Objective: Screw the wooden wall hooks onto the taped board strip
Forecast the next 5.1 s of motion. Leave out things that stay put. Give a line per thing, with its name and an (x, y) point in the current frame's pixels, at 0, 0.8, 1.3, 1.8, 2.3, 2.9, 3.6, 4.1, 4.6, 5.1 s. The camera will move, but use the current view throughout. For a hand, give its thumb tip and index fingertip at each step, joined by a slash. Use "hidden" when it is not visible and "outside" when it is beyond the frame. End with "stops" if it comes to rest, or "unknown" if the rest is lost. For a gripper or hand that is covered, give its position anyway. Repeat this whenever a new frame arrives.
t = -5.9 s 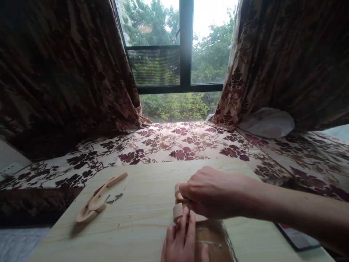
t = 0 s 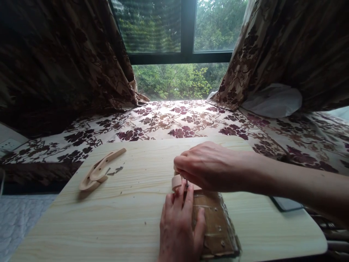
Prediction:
small dark-handled screwdriver: (186, 177) (187, 172) (187, 177) (186, 175) (186, 176) (187, 178) (189, 182) (188, 169) (201, 157) (197, 162)
right hand: (184, 172)/(191, 175) (186, 173)/(188, 173) (186, 171)/(190, 172) (188, 173)/(191, 175) (190, 175)/(193, 179) (189, 176)/(196, 180) (189, 178)/(194, 181) (187, 173)/(186, 174) (198, 162)/(201, 165) (194, 167)/(196, 170)

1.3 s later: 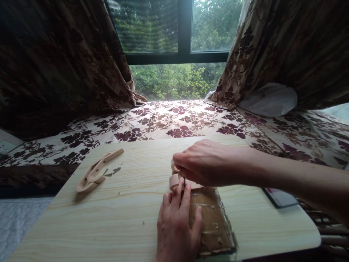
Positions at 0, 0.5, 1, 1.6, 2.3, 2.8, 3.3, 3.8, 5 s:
small dark-handled screwdriver: (184, 177) (183, 174) (183, 175) (184, 178) (185, 182) (185, 168) (197, 157) (194, 162) (190, 160)
left hand: (194, 208)/(189, 185) (193, 207)/(188, 184) (193, 208)/(188, 184) (193, 207)/(188, 185) (192, 208)/(190, 185) (192, 203)/(189, 183) (191, 202)/(189, 182) (192, 203)/(190, 182) (195, 200)/(191, 181)
right hand: (183, 171)/(187, 172) (185, 173)/(188, 174) (186, 175)/(190, 178) (186, 176)/(193, 180) (186, 177)/(190, 180) (184, 173)/(183, 173) (195, 161)/(198, 165) (190, 167)/(193, 169) (186, 164)/(192, 166)

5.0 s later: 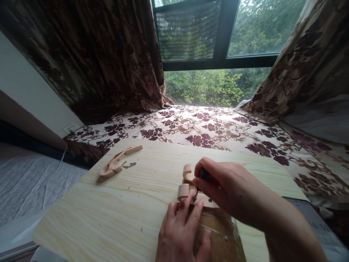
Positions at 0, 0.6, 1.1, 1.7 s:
right hand: (197, 180)/(204, 185) (195, 172)/(203, 178) (191, 175)/(200, 182) (191, 175)/(200, 180)

